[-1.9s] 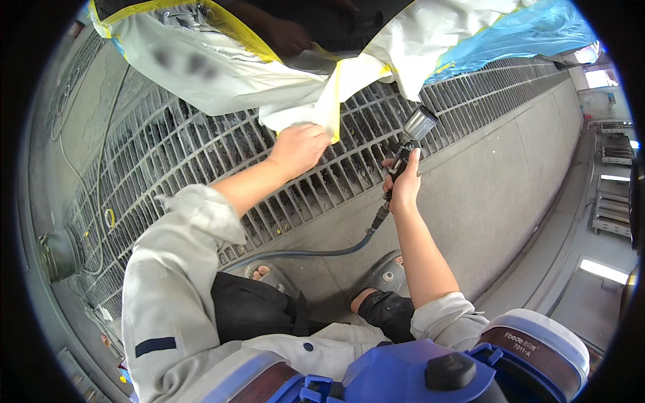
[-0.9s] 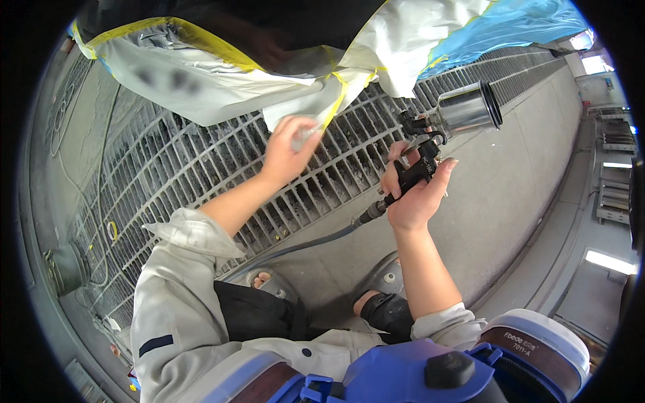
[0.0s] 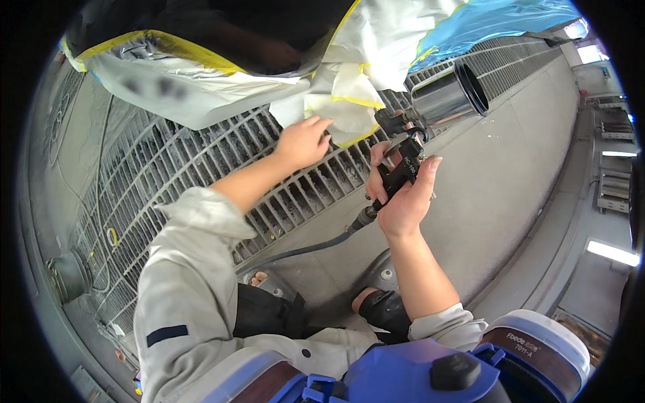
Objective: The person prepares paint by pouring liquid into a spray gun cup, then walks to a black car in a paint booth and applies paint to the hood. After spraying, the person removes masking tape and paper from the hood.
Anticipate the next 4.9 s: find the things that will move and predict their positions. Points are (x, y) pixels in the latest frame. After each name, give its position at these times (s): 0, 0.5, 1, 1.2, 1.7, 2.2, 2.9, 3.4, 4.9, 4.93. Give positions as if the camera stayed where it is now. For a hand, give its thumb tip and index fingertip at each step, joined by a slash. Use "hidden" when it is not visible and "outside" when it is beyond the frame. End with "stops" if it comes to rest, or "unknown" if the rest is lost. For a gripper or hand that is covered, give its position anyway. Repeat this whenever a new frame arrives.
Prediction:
spray gun with metal cup: (418, 121) (382, 121) (342, 109) (319, 112) (333, 113) (369, 116) (351, 120) (353, 114) (404, 111) (398, 115)
blue air hose: (300, 251) (282, 246) (262, 251) (259, 251) (259, 251) (269, 249) (272, 249) (271, 250) (285, 252) (285, 251)
small white masking paper sheet: (331, 109) (266, 116) stops
left hand: (327, 140)/(329, 124) (295, 265)/(294, 249) (268, 265)/(252, 270) (263, 266)/(248, 270) (263, 266)/(246, 272) (264, 267)/(252, 269) (265, 265)/(256, 267) (266, 267)/(252, 269) (279, 262)/(267, 265) (278, 263)/(267, 265)
right hand: (443, 158)/(396, 127) (413, 164)/(353, 117) (362, 148)/(318, 128) (343, 146)/(298, 135) (356, 145)/(312, 124) (387, 152)/(347, 123) (376, 159)/(328, 138) (377, 152)/(336, 117) (437, 154)/(378, 132) (432, 157)/(370, 136)

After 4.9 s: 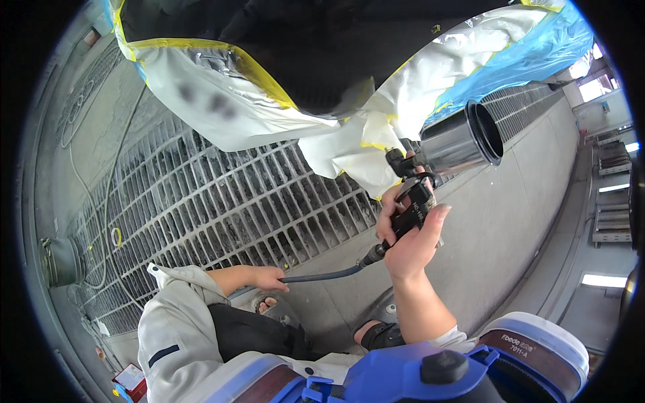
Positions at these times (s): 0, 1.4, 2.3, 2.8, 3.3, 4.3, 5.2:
spray gun with metal cup: (428, 167) (477, 157) (393, 169) (370, 156) (386, 156) (425, 158) (257, 223)
blue air hose: (305, 278) (326, 282) (297, 273) (286, 273) (288, 273) (304, 272) (258, 253)
left hand: (288, 291)/(275, 292) (298, 294)/(283, 291) (276, 290)/(261, 289) (272, 292)/(258, 292) (274, 291)/(259, 292) (280, 292)/(267, 291) (253, 253)/(218, 189)
right hand: (453, 202)/(402, 182) (500, 182)/(451, 187) (410, 199)/(366, 182) (388, 184)/(348, 166) (402, 182)/(367, 162) (438, 183)/(402, 169) (277, 260)/(282, 204)

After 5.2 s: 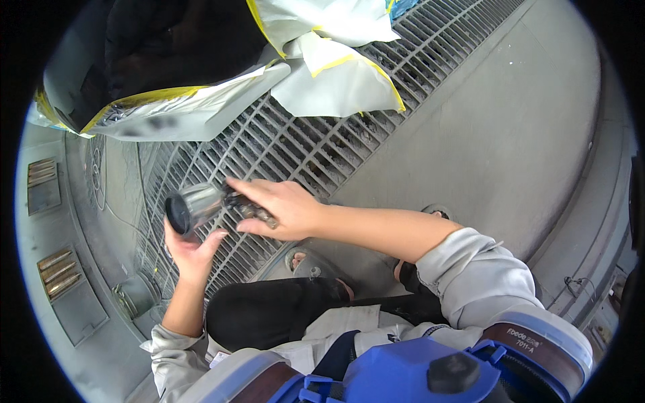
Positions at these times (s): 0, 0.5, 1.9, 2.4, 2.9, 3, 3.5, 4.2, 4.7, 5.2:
spray gun with metal cup: (217, 205) (175, 242) (199, 270) (203, 266) (205, 255) (208, 253) (213, 245) (216, 251) (215, 257) (211, 265)
blue air hose: (264, 218) (222, 250) (336, 198) (348, 195) (345, 198) stops
small white masking paper sheet: (335, 83) (335, 83) (335, 83) (335, 83) (335, 83) (335, 83) (335, 83) (333, 82) (338, 70) (346, 62)
left hand: (223, 230)/(180, 192) (161, 256)/(142, 238) (210, 271)/(184, 251) (205, 262)/(190, 247) (208, 249)/(194, 237) (209, 245)/(194, 235) (216, 239)/(203, 226) (219, 245)/(205, 231) (218, 249)/(205, 236) (213, 257)/(200, 244)
right hand: (242, 230)/(232, 178) (227, 262)/(206, 208) (431, 104)/(436, 112) (462, 148)/(468, 149) (449, 162)/(460, 161) (447, 155)/(457, 156) (413, 79)/(418, 79) (343, 46)/(353, 45) (354, 32)/(356, 27) (287, 88)/(288, 77)

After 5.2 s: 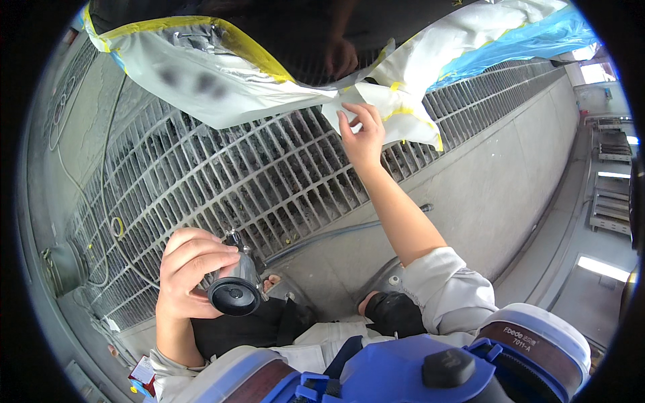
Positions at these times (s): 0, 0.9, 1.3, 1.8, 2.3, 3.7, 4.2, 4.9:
spray gun with metal cup: (237, 282) (234, 282) (237, 292) (253, 305) (260, 309) (341, 265) (361, 260) (381, 211)
small white masking paper sheet: (388, 115) (391, 117) (395, 119) (395, 119) (395, 119) (374, 118) (376, 121) (374, 131)
small piece of yellow masking tape: (396, 86) (396, 86) (396, 86) (396, 86) (396, 86) (385, 85) (389, 125) (401, 133)
left hand: (232, 272)/(234, 254) (229, 273)/(228, 253) (235, 290)/(230, 259) (244, 301)/(235, 269) (253, 303)/(240, 274) (318, 267)/(317, 237) (335, 263)/(336, 233) (364, 220)/(355, 189)
right hand: (340, 116)/(346, 107) (327, 107)/(332, 100) (328, 102)/(330, 98) (327, 103)/(328, 98) (325, 102)/(325, 96) (381, 91)/(381, 91) (387, 125)/(390, 126) (400, 138)/(398, 141)

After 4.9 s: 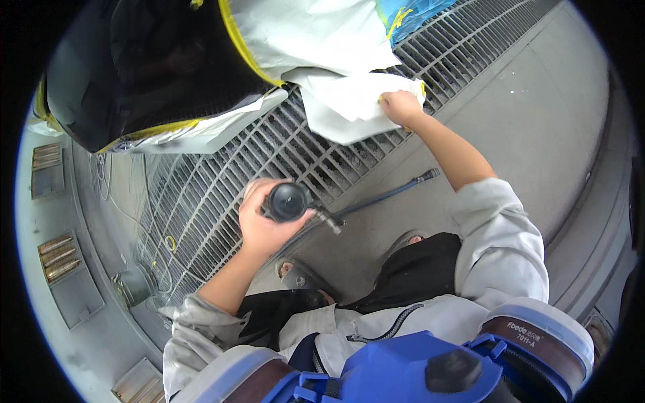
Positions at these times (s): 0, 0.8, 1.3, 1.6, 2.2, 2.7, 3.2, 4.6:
spray gun with metal cup: (293, 205) (375, 64) (374, 76) stops
small white masking paper sheet: (355, 104) (413, 186) (391, 164) (380, 162) (344, 179) (303, 118) (299, 116) (308, 114)
small piece of yellow masking tape: (381, 98) (455, 170) (422, 152) (410, 149) (479, 107) (407, 124) (385, 143) (377, 160)
left hand: (311, 209)/(288, 184) (372, 59)/(355, 63) (376, 72)/(367, 75) (374, 85)/(370, 92) (331, 176)/(343, 168) (259, 112)/(253, 107) (274, 125)/(267, 125) (264, 96)/(267, 106)
right hand: (385, 103)/(387, 105) (457, 178)/(455, 174) (421, 157)/(422, 158) (410, 154)/(412, 153) (481, 107)/(477, 111) (410, 132)/(408, 128) (387, 147)/(389, 146) (378, 167)/(374, 168)

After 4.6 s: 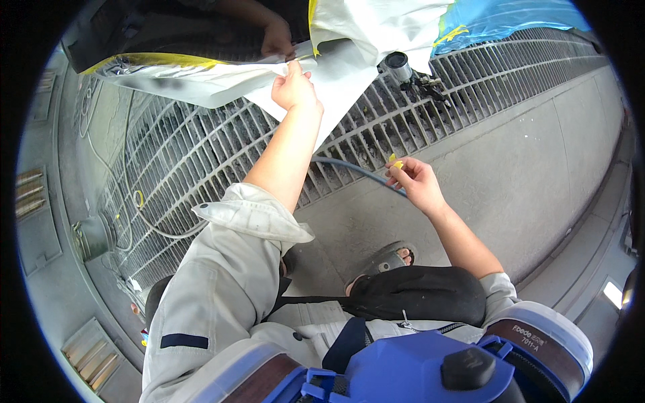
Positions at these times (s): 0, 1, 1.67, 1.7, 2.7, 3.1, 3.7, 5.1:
small piece of yellow masking tape: (395, 161) (390, 164) (375, 153) (374, 152) (387, 150) (377, 146) (359, 142) (298, 98)
large masking paper with dark paint spots: (192, 83) (192, 83) (192, 83) (192, 83) (203, 85) (189, 75) (207, 62) (192, 70)
left hand: (295, 61)/(295, 72) (304, 71)/(297, 73) (293, 80)/(286, 70) (293, 80)/(287, 71) (285, 83)/(284, 78) (247, 109)/(248, 101) (249, 110)/(251, 99) (261, 94)/(263, 88)
right hand: (392, 168)/(387, 168) (388, 171)/(383, 170) (371, 160)/(367, 160) (370, 159)/(366, 159) (384, 156)/(380, 156) (375, 153)/(372, 152) (358, 156)/(354, 146) (288, 100)/(295, 98)

